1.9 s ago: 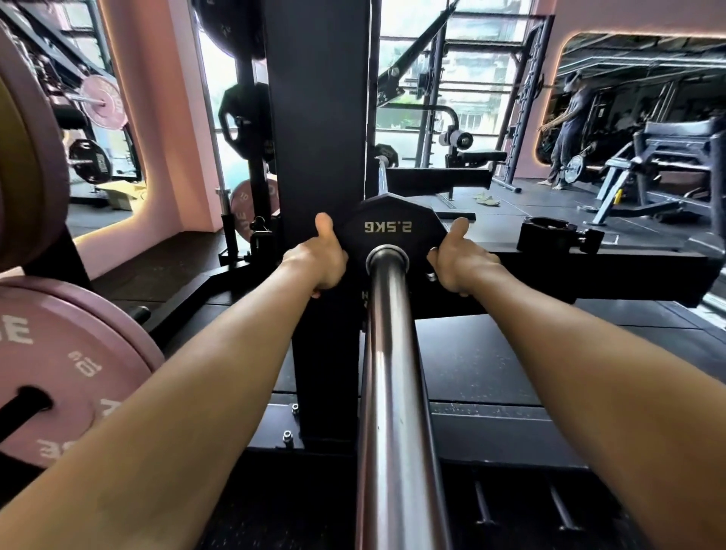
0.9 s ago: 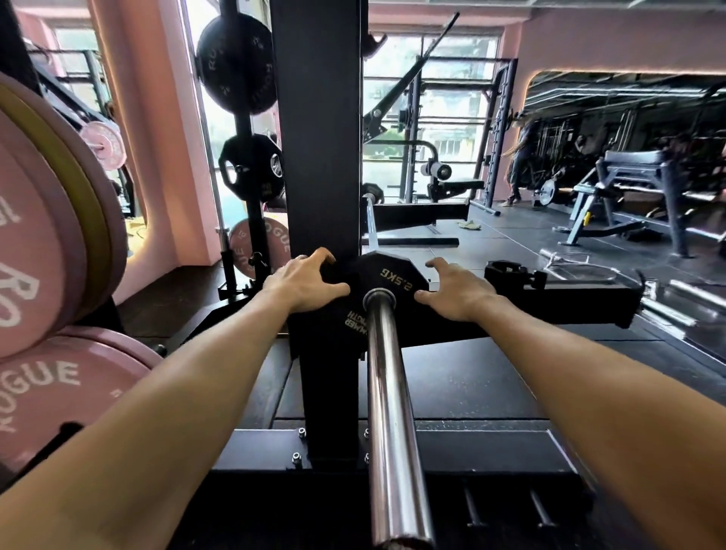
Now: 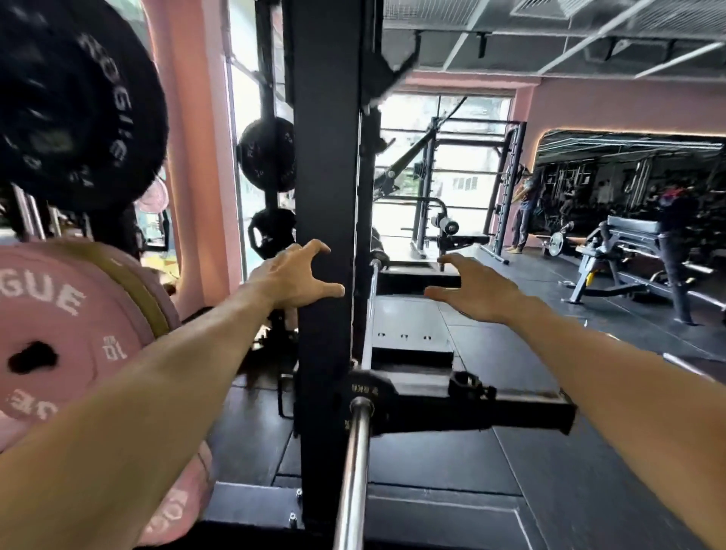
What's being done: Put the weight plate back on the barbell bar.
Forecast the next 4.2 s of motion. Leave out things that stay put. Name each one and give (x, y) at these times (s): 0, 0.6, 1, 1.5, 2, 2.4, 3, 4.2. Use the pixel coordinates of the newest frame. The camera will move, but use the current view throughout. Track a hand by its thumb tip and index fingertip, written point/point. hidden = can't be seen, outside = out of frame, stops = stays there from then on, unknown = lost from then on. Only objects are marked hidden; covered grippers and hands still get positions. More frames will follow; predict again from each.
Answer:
left hand: (347, 276)/(328, 239) outside outside outside outside outside outside outside
right hand: (424, 276)/(438, 246) outside outside outside outside outside outside outside

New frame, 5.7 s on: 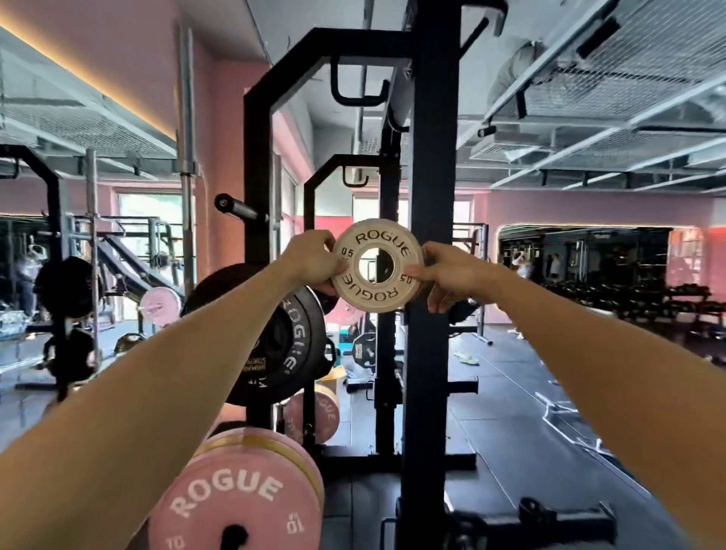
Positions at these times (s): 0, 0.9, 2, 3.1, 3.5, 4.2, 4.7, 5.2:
small cream Rogue 0.5 kg plate: (377, 265) (586, 304) (548, 422) outside outside outside outside outside
left hand: (343, 262)/(337, 255) (570, 309)/(557, 297) (530, 426)/(526, 420) outside outside outside outside outside
right hand: (406, 270)/(413, 268) (634, 310)/(623, 305) (582, 425)/(583, 432) outside outside outside outside outside

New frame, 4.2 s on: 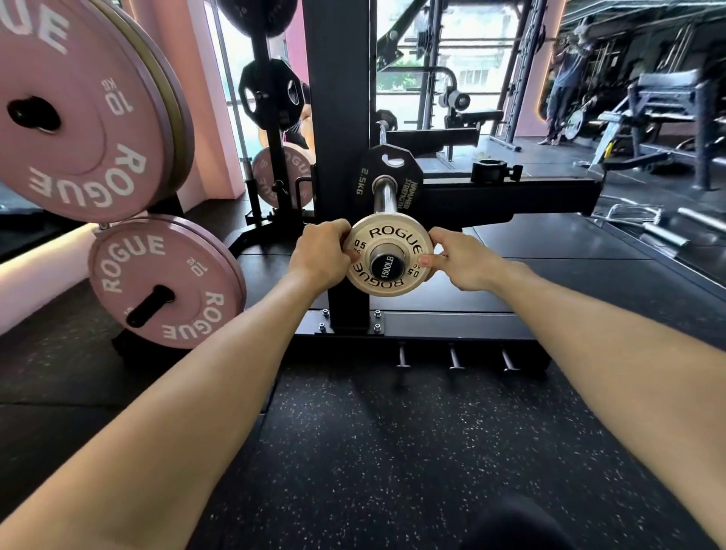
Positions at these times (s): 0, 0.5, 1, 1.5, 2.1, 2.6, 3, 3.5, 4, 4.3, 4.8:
small cream Rogue 0.5 kg plate: (387, 255) (387, 224) (385, 197) (385, 190) stops
black barbell collar clamp: (491, 172) (491, 172) (491, 172) (491, 172) (491, 172) (491, 172) (499, 172) (493, 174) (464, 167) (445, 159) (409, 145)
left hand: (353, 256)/(351, 246) (357, 224)/(354, 220) (362, 198)/(360, 194) (358, 184)/(355, 179) (369, 176)/(362, 175) (462, 150)/(458, 143) (494, 172)/(490, 169) (479, 173)/(484, 168) (447, 175)/(452, 169) (410, 169)/(429, 161) (377, 139)/(388, 140)
right hand: (417, 255)/(424, 259) (410, 219)/(419, 226) (403, 193)/(413, 198) (401, 188)/(413, 189) (403, 187)/(424, 193) (485, 163)/(500, 153) (518, 175)/(514, 165) (513, 181)/(508, 162) (487, 174)/(487, 157) (467, 159)/(471, 143) (441, 116)/(428, 132)

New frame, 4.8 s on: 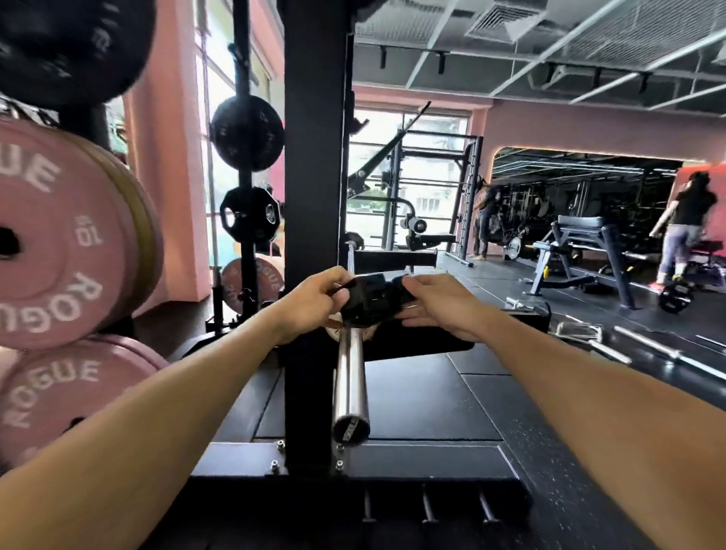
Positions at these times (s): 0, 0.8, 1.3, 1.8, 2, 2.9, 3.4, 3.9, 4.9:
black barbell collar clamp: (373, 299) (352, 423) (354, 434) (354, 381) (353, 358) (353, 323) stops
left hand: (343, 296)/(353, 299) (341, 374)/(334, 399) (344, 395)/(329, 418) (343, 361)/(338, 382) (344, 344)/(341, 361) (346, 312)/(338, 321) (345, 311)/(339, 322) (348, 312)/(341, 322) (349, 303)/(343, 319)
right hand: (402, 280)/(391, 292) (380, 399)/(380, 415) (377, 408)/(376, 420) (372, 366)/(374, 384) (368, 347)/(372, 362) (361, 312)/(371, 322) (360, 285)/(364, 307) (354, 298)/(351, 303) (365, 331)/(365, 332)

